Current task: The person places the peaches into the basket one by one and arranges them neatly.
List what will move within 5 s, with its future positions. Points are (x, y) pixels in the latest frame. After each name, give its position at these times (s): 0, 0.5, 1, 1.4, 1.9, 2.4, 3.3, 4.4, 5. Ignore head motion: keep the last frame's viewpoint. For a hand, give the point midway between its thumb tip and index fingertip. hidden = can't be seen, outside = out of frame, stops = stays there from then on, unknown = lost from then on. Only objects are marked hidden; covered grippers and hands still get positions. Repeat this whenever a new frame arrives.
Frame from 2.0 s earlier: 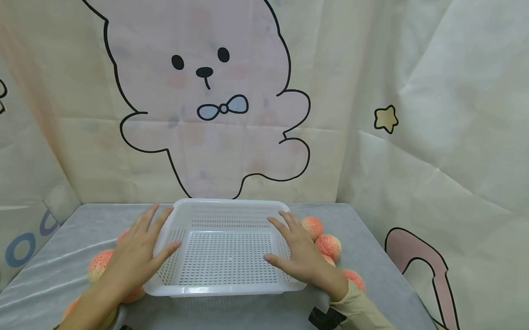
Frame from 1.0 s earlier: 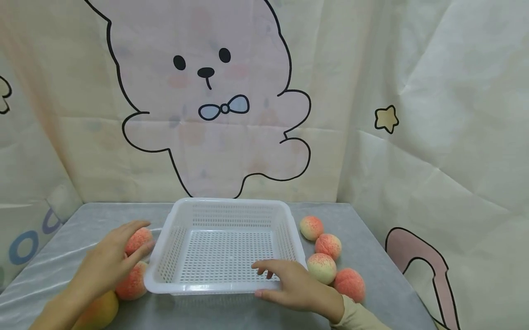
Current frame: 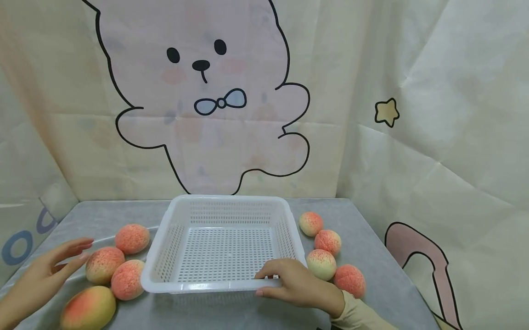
pink and cream speckled peach: (105, 265) (105, 265) (105, 265) (104, 265) (94, 254) (112, 234) (157, 209) (191, 205) (200, 218)
left hand: (92, 249) (98, 252) (102, 256) (105, 257) (94, 247) (109, 227) (154, 205) (196, 202) (205, 217)

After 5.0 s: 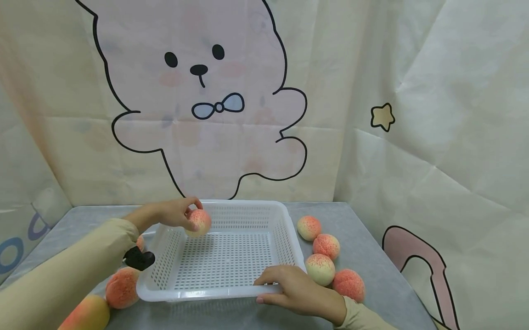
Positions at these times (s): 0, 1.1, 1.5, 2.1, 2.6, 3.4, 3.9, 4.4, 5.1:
pink and cream speckled peach: (198, 223) (191, 234) stops
pink speckled peach: (138, 244) (138, 244) (138, 244) (138, 244) (138, 244) (138, 244) (138, 244) (138, 244) (121, 246)
left hand: (202, 222) (197, 235) (200, 224) (186, 215) (174, 216) (140, 220) (127, 226) (127, 234) (125, 243)

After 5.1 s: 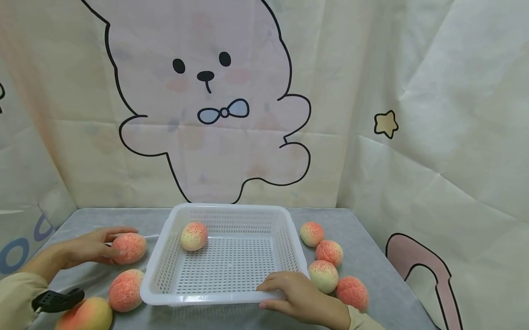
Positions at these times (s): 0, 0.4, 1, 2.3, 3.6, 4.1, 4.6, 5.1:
pink speckled peach: (129, 247) (130, 242) (133, 232) (167, 218) (210, 226) (218, 226) (223, 232) (221, 237)
left hand: (129, 245) (130, 239) (137, 229) (171, 217) (216, 226) (222, 225) (227, 232) (227, 235)

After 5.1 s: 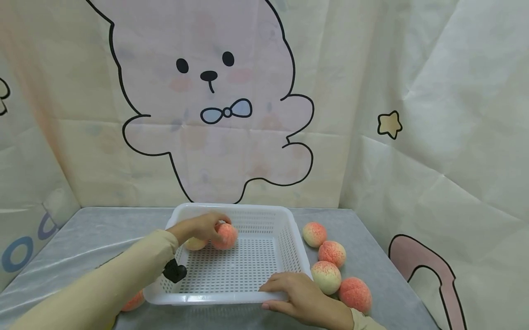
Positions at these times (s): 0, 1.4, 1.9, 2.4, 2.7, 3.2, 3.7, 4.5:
left hand: (230, 235) (224, 224) (216, 221) (194, 216) (175, 216) (143, 219) (114, 231) unknown

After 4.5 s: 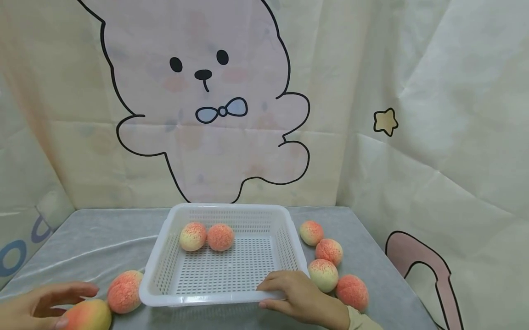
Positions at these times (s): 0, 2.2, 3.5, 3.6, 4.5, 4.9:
large yellow peach with red blush: (85, 318) (88, 280) (139, 229) (143, 229) (171, 231) (177, 232)

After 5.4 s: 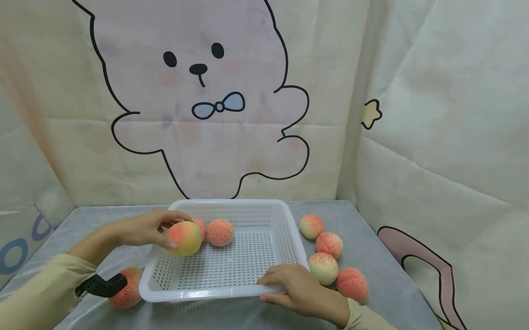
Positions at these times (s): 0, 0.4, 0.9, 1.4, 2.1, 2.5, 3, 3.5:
large yellow peach with red blush: (183, 238) (188, 247) (189, 250) (187, 256) (199, 262) stops
left hand: (188, 236) (194, 245) (196, 249) (195, 255) (193, 254) (194, 238) (178, 231) (160, 236)

